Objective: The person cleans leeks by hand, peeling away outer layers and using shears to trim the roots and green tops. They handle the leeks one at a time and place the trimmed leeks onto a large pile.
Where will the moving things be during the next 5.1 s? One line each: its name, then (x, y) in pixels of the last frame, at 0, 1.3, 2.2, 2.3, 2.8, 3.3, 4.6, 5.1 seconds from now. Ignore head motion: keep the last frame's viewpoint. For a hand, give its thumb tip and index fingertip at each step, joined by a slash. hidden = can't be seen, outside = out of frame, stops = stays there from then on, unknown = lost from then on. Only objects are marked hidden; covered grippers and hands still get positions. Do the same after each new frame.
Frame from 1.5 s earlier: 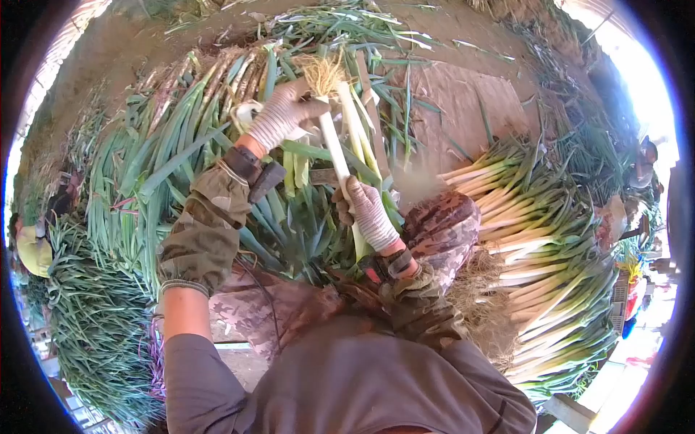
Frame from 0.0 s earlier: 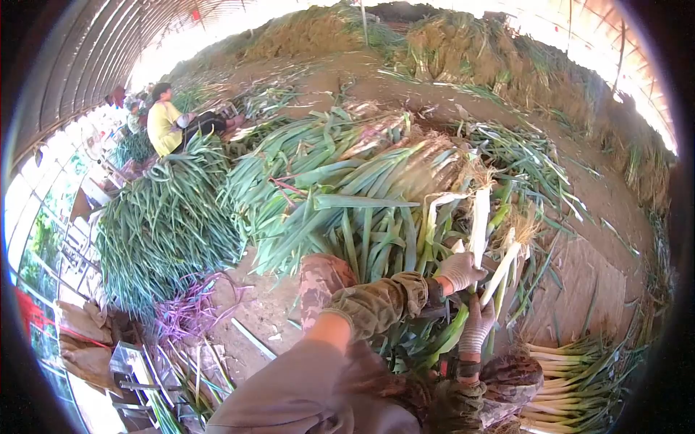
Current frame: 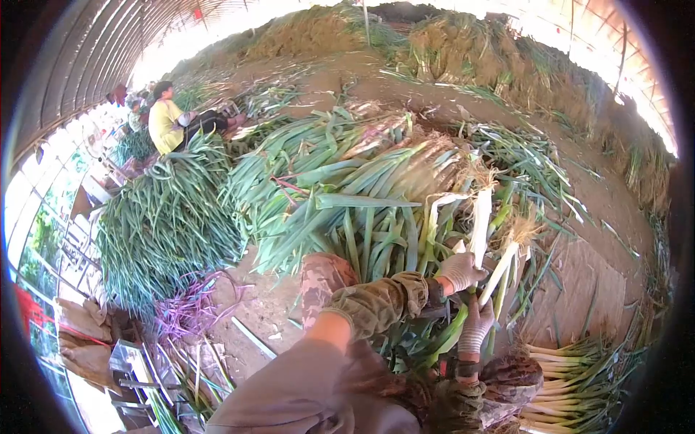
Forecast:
leek: (485, 295) (492, 311) (503, 303) (503, 308) (501, 301) (539, 303) (556, 299) hidden
leek: (478, 247) (491, 289) (490, 304) (498, 297) (493, 300) (532, 296) (545, 296) hidden
left hand: (484, 273)/(472, 271) (511, 226)/(512, 220) (515, 290)/(521, 283) (513, 232)/(514, 225) (505, 294)/(518, 280) (490, 206)/(490, 202) (560, 289)/(565, 266) (459, 242)/(472, 225)
right hand: (475, 295)/(476, 290) (484, 317)/(472, 314) (493, 304)/(490, 297) (493, 309)/(486, 304) (491, 299)/(485, 297) (534, 297)/(527, 290) (589, 238)/(584, 223) unknown

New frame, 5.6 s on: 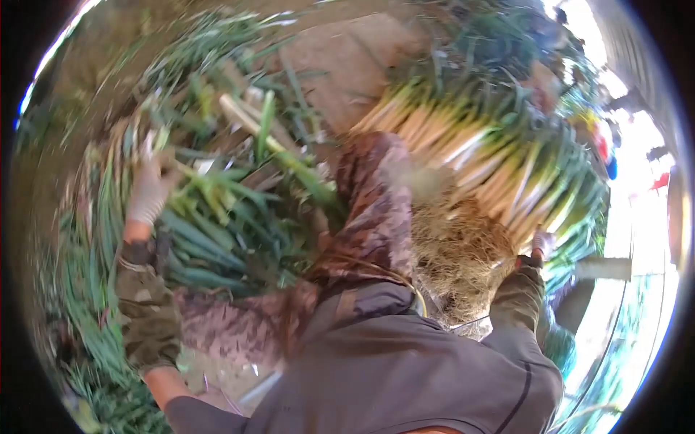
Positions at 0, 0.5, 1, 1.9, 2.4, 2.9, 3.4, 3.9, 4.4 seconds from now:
leek: (285, 157) (285, 157) (249, 148) (225, 163) (190, 177) (241, 167) (261, 147) (280, 159) (569, 159)
left hand: (175, 171)/(172, 152) (221, 280)/(218, 263) (194, 172)/(170, 164) (196, 135)/(205, 133) (149, 128)/(160, 130) (244, 153)/(244, 149) (254, 208)/(240, 197) (283, 190)/(276, 181) (212, 179)/(172, 191)
right hand: (539, 225)/(544, 235) (284, 149)/(286, 139) (267, 174)/(268, 165) (258, 184)/(249, 174) (239, 156)/(237, 142) (192, 94)/(196, 95) (251, 32)/(254, 40) (297, 110)/(278, 86) (560, 184)/(563, 179)

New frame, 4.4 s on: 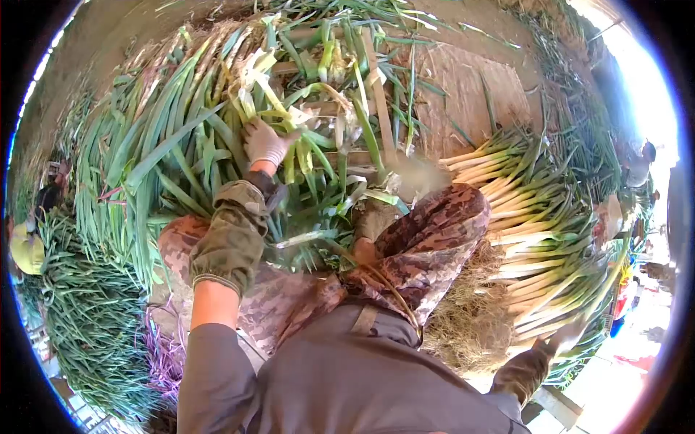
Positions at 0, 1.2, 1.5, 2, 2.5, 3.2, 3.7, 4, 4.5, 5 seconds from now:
metal shears: hidden hidden hidden (372, 256) (367, 237) (333, 170) (250, 190) (279, 176) (318, 156) (317, 185)
loose leek leaf: hidden (320, 232) (320, 232) (345, 224) (259, 129) hidden hidden hidden hidden hidden
left hand: (302, 134)/(253, 119) (346, 36)/(334, 16) (344, 162)/(336, 139) (324, 241)/(323, 235) (238, 127)/(239, 128) (237, 309)/(235, 278) (269, 193)/(268, 181) (298, 185)/(296, 176) (305, 172)/(300, 158) (277, 141)/(262, 130)
right hand: (577, 320)/(581, 316) (340, 267)/(349, 257) (345, 253)/(351, 252) (388, 265)/(384, 262) (402, 264)/(393, 258) (364, 235)/(358, 217) (314, 276)/(309, 248) (291, 235)/(309, 181) (314, 200)/(323, 164) (317, 226)/(330, 191)

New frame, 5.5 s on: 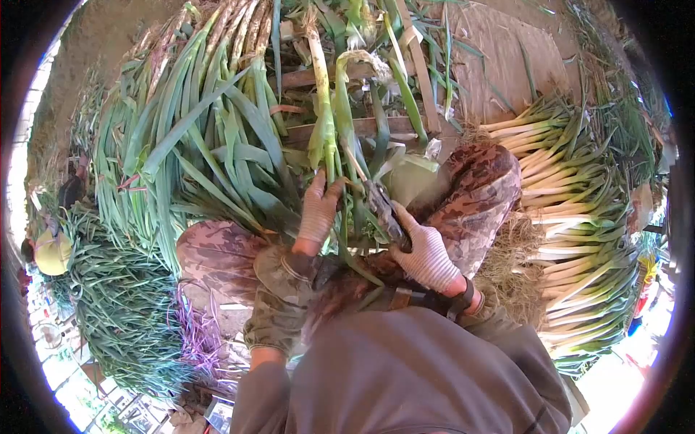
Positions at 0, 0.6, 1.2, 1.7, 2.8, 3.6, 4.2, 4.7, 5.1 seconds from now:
metal shears: (380, 206) (372, 205) (360, 167) (339, 110) (348, 87) (307, 129) (321, 143) (349, 166) (326, 165)
leek: (327, 125) (328, 131) (323, 134) (323, 128) (344, 130) (359, 112) stops
leek: hidden hidden hidden hidden hidden hidden (239, 76) (239, 76) (259, 83)
left hand: (340, 181)/(341, 170) (337, 191)/(342, 178) (329, 189)/(335, 175) (327, 191)/(329, 174) (359, 201)/(340, 169) (270, 119)/(256, 104) (267, 102)/(240, 94) (342, 164)/(338, 163) (269, 117)/(260, 106)
right hand: (394, 245)/(398, 199) (386, 250)/(391, 201) (372, 203)/(376, 160) (355, 139)/(355, 105) (345, 122)/(360, 91) (321, 164)/(324, 131) (332, 183)/(336, 145) (358, 205)/(366, 167) (339, 201)/(344, 162)

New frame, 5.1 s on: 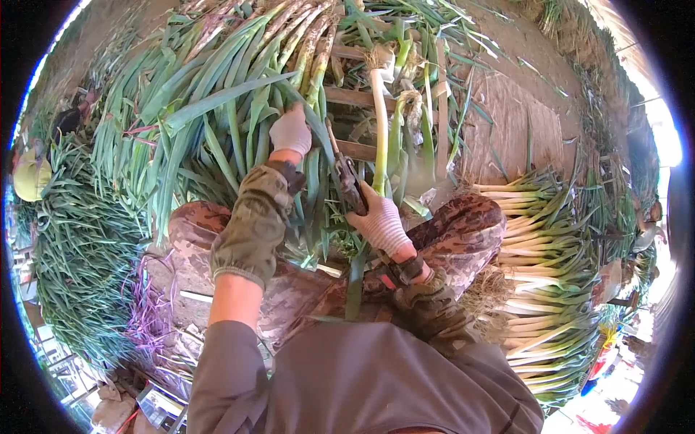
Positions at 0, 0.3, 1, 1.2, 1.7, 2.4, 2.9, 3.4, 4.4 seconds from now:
metal shears: (347, 179) (362, 186) (365, 174) (361, 163) (357, 147) (344, 75) (361, 101) (364, 101) (341, 157)
leek: (315, 85) (335, 100) (334, 98) (333, 95) (331, 93) (331, 89) (339, 90) (351, 82) (396, 136)
left hand: (305, 119)/(300, 107) (340, 143)/(327, 134) (338, 148)/(330, 139) (335, 148)/(327, 140) (334, 147)/(330, 141) (333, 152)/(330, 143) (346, 153)/(342, 146) (378, 173)/(370, 165) (292, 136)/(285, 115)
right hand: (351, 214)/(363, 181) (363, 222)/(375, 190) (368, 208)/(377, 176) (366, 197)/(375, 166) (361, 175)/(371, 147) (345, 96)/(354, 86) (365, 124)/(372, 110) (362, 123)/(374, 105) (346, 194)/(354, 165)

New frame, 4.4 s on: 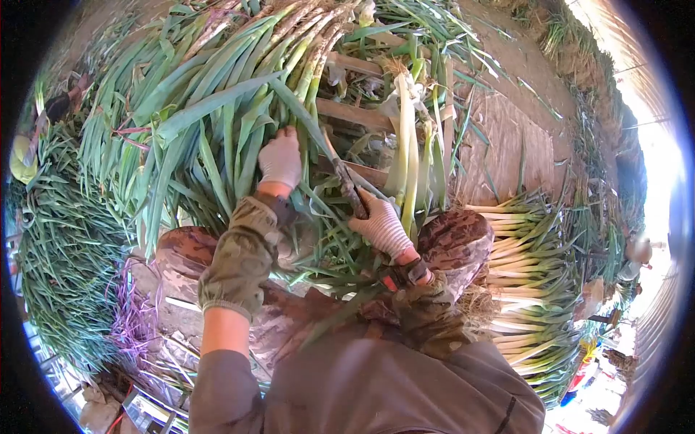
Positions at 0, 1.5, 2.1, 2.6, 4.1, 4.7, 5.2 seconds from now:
metal shears: (347, 182) (374, 265) (372, 229) (363, 178) (388, 261) (387, 244) (399, 262)
leek: (305, 98) (346, 173) (342, 182) (343, 179) (346, 183) (342, 175) (362, 185)
left hand: (294, 152)/(289, 129) (354, 229)/(342, 206) (349, 228)/(342, 206) (347, 229)/(343, 205) (342, 209)/(339, 198) (350, 189)/(344, 184) (367, 196)/(364, 190)
right hand: (351, 221)/(359, 190) (375, 302)/(388, 263) (374, 263)/(384, 229) (369, 207)/(378, 180) (390, 293)/(396, 262) (387, 280)/(394, 247) (397, 297)/(403, 264)

